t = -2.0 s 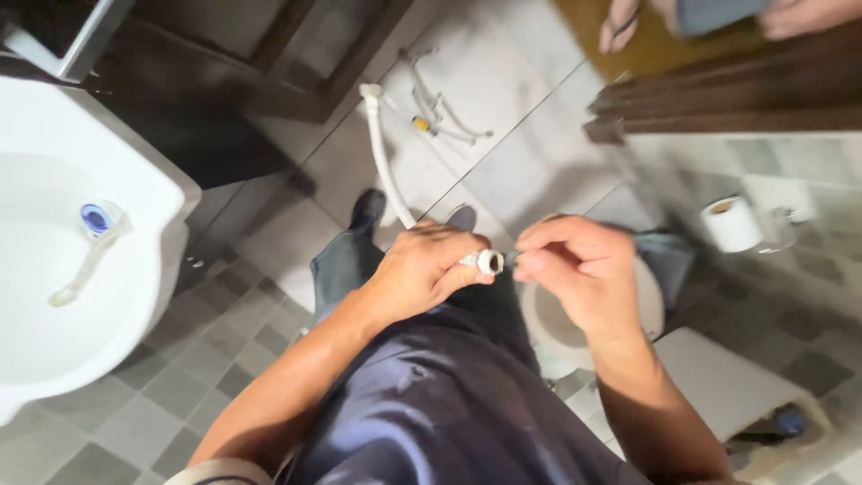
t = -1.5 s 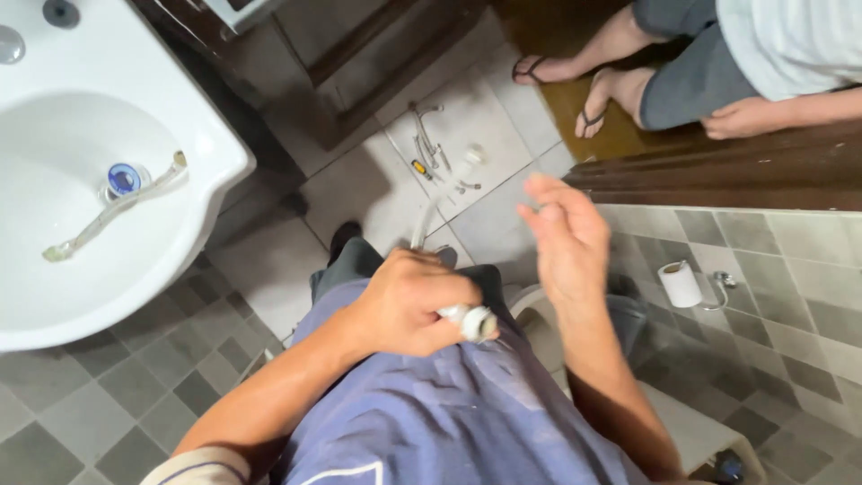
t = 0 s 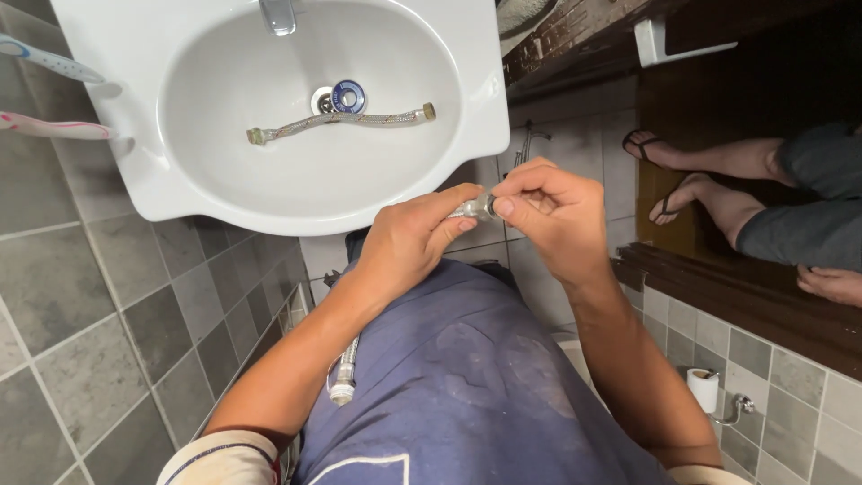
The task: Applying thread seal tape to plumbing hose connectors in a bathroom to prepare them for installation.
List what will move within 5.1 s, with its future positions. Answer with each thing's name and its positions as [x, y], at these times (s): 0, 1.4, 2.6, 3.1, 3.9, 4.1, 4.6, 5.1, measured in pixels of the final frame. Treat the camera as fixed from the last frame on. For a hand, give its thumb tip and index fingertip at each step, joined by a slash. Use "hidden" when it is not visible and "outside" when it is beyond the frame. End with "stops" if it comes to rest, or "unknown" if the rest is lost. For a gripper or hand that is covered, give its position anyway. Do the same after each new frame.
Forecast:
long silver braided hose: [350, 348] [309, 347] [321, 306] [314, 281] [308, 270] [310, 244] [407, 274] [489, 323]
blue thread seal tape spool: [347, 97] [345, 89] [383, 167] [305, 156] [368, 199] [385, 210] [484, 240] [514, 334]
translucent tape cover ring: [347, 97] [345, 89] [387, 162] [311, 152] [361, 101] [333, 109] stops
left hand: [475, 220]/[485, 190] [353, 204]/[340, 179] [378, 165]/[355, 147] [288, 159]/[260, 151] [252, 143]/[248, 144] [228, 112]/[218, 125] [248, 220]/[272, 226] [482, 331]/[469, 285]
right hand: [496, 198]/[500, 188] [367, 87]/[354, 88] [395, 182]/[407, 147] [321, 140]/[307, 119] [371, 113]/[384, 99] [362, 239]/[329, 177] [479, 206]/[465, 209] [483, 318]/[481, 315]

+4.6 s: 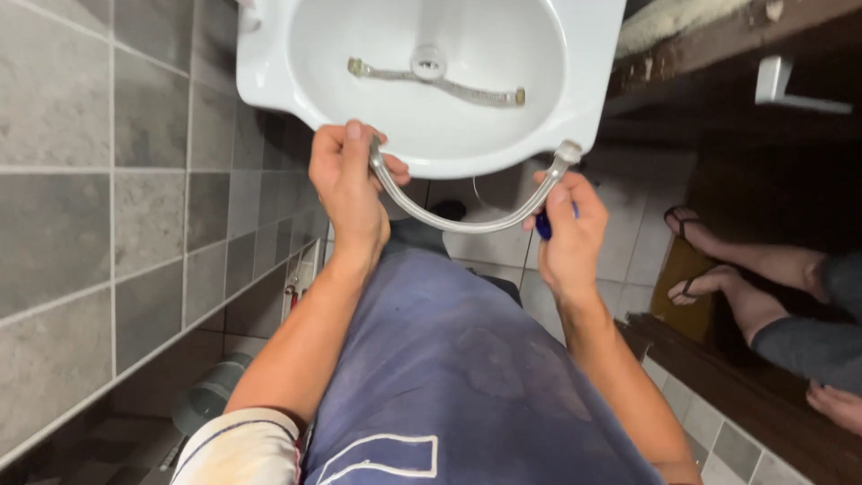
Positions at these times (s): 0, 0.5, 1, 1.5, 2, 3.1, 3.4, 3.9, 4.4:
long silver braided hose: [469, 226] [524, 303] [540, 297] [535, 254] [506, 169] [514, 212] [527, 276] [497, 341] [511, 345]
blue thread seal tape spool: [550, 220] [543, 318] [594, 328] [593, 232] [568, 219] [574, 298] [605, 323] [599, 350] [606, 339]
left hand: [353, 119]/[366, 136] [518, 306]/[519, 259] [567, 313]/[576, 292] [566, 272]/[588, 231] [548, 218]/[561, 204] [553, 251]/[549, 256] [535, 302]/[546, 278] [555, 314]/[554, 308] [567, 338]/[568, 322]
right hand: [556, 187]/[537, 189] [518, 299]/[518, 295] [605, 308]/[605, 293] [637, 226]/[599, 219] [609, 211]/[583, 200] [565, 278]/[557, 277] [588, 299]/[583, 301] [579, 329]/[572, 332] [585, 328]/[582, 327]

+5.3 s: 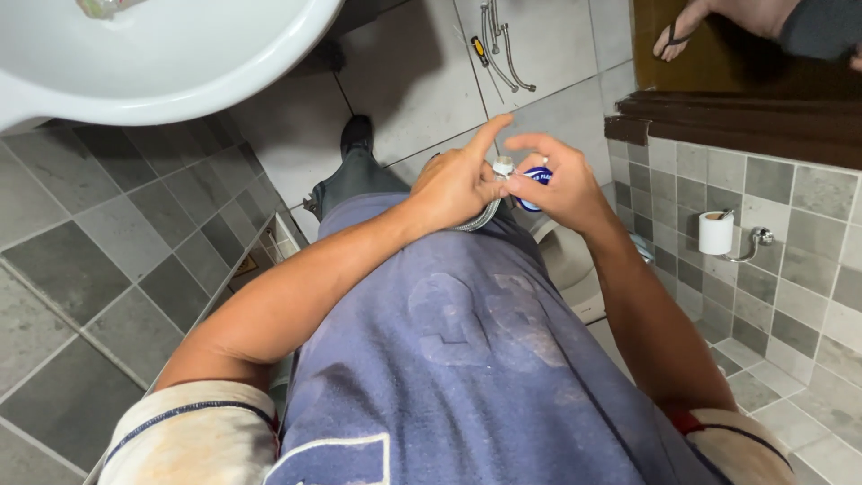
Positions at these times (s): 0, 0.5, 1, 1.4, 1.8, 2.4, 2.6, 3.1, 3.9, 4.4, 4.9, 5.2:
long silver braided hose: [471, 225] [449, 234] [466, 234] [469, 233] [467, 229] [446, 231] stops
blue thread seal tape spool: [535, 186] [549, 186] [554, 197] [557, 193] [540, 185] [528, 175] [533, 175] [542, 181] [532, 183] [531, 186] [535, 195] [542, 194]
left hand: [505, 192]/[510, 124] [500, 190]/[500, 175] [508, 199]/[514, 180] [504, 188]/[500, 164] [522, 215]/[510, 195] [501, 175]/[489, 162] [510, 191]/[499, 169] [518, 182]/[515, 180] [505, 195]/[502, 182] [503, 183]/[501, 181] stops
right hand: [514, 178]/[515, 156] [520, 187]/[537, 175] [526, 201]/[530, 181] [529, 196]/[536, 188] [512, 187]/[518, 171] [522, 181]/[534, 156] [520, 179]/[535, 167] [532, 179]/[540, 175] [533, 175]/[527, 171] [529, 185]/[524, 172] [526, 199]/[529, 180] [518, 199]/[519, 167]

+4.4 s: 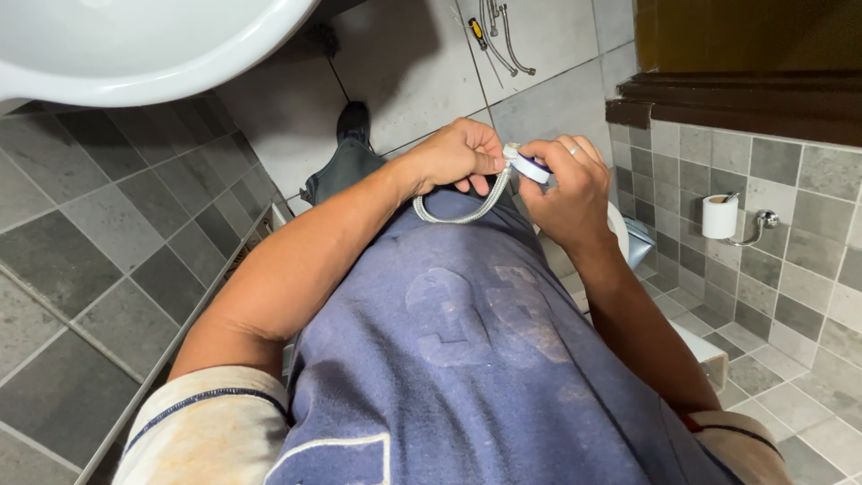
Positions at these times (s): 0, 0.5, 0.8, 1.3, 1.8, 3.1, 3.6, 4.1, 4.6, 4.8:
long silver braided hose: [447, 221] [449, 221] [450, 220] [454, 219] [461, 190] outside outside [191, 41] [164, 43] [191, 84]
blue thread seal tape spool: [532, 170] [537, 179] [543, 178] [541, 171] [552, 150] outside outside [390, 23] [401, 38] [236, 11]
left hand: [503, 167]/[501, 165] [498, 167]/[502, 170] [500, 166]/[504, 169] [503, 160]/[508, 152] [453, 88]/[455, 93] outside outside [332, 44]/outside [287, 36]/outside [115, 31]/outside
right hand: [530, 168]/[525, 155] [527, 183]/[531, 163] [519, 183]/[520, 150] [517, 171]/[519, 163] [535, 151]/[530, 143] outside outside [348, 17]/outside [319, 25]/outside [188, 16]/outside

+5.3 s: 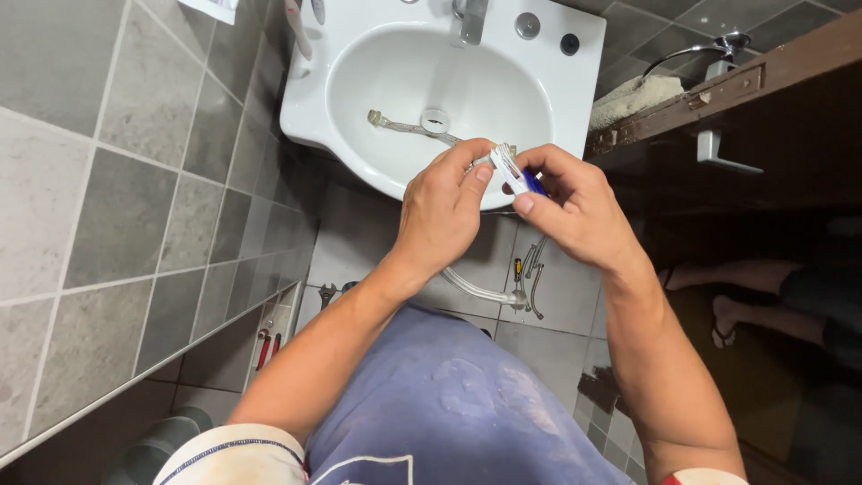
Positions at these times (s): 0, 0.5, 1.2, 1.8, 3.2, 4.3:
long silver braided hose: [450, 273] [473, 258] [472, 257] [518, 188] [484, 275] [472, 267]
blue thread seal tape spool: [529, 185] [569, 184] [571, 204] [581, 178] [573, 238] [643, 201]
left hand: [483, 167]/[488, 147] [507, 154]/[517, 135] [508, 155]/[517, 139] [522, 195]/[533, 111] [523, 186]/[534, 177] [592, 175]/[594, 199]
right hand: [517, 196]/[512, 173] [549, 179]/[545, 169] [544, 188]/[551, 187] [552, 162]/[546, 177] [560, 222]/[543, 229] [615, 187]/[607, 162]

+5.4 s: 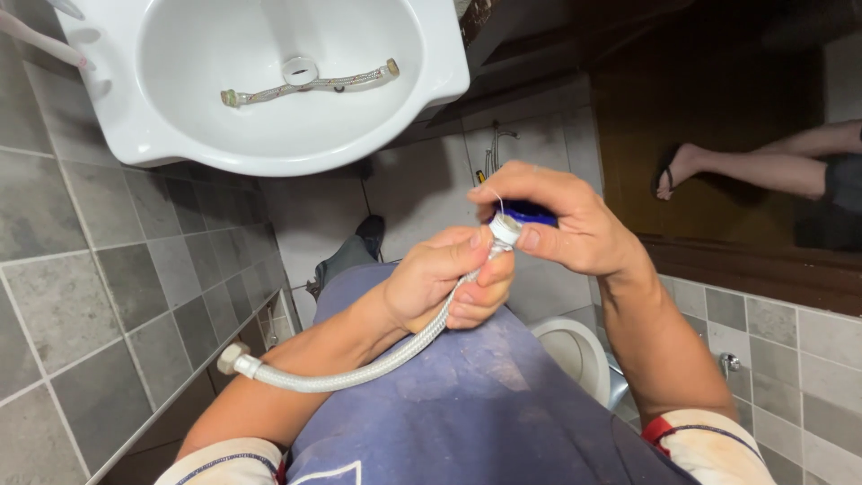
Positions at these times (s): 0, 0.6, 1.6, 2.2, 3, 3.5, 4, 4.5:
long silver braided hose: [377, 368] [461, 254] [521, 181] [507, 282] [589, 57] [454, 263] [565, 245] [538, 251]
blue thread seal tape spool: [529, 214] hidden [571, 204] [574, 199] [636, 71] [610, 208] [625, 242] [603, 224]
left hand: [488, 229]/[488, 279] [516, 258]/[516, 276] [528, 192]/[513, 192] [540, 190]/[534, 209] [582, 74]/[587, 110] [546, 191]/[558, 217] [551, 239]/[558, 271] [565, 234]/[561, 213]
right hand: [516, 229]/[482, 207] [578, 194]/[545, 191] [550, 200]/[544, 187] [572, 181]/[559, 198] [597, 52]/[594, 41] [579, 209]/[586, 180] [608, 249]/[587, 226] [581, 221]/[564, 201]

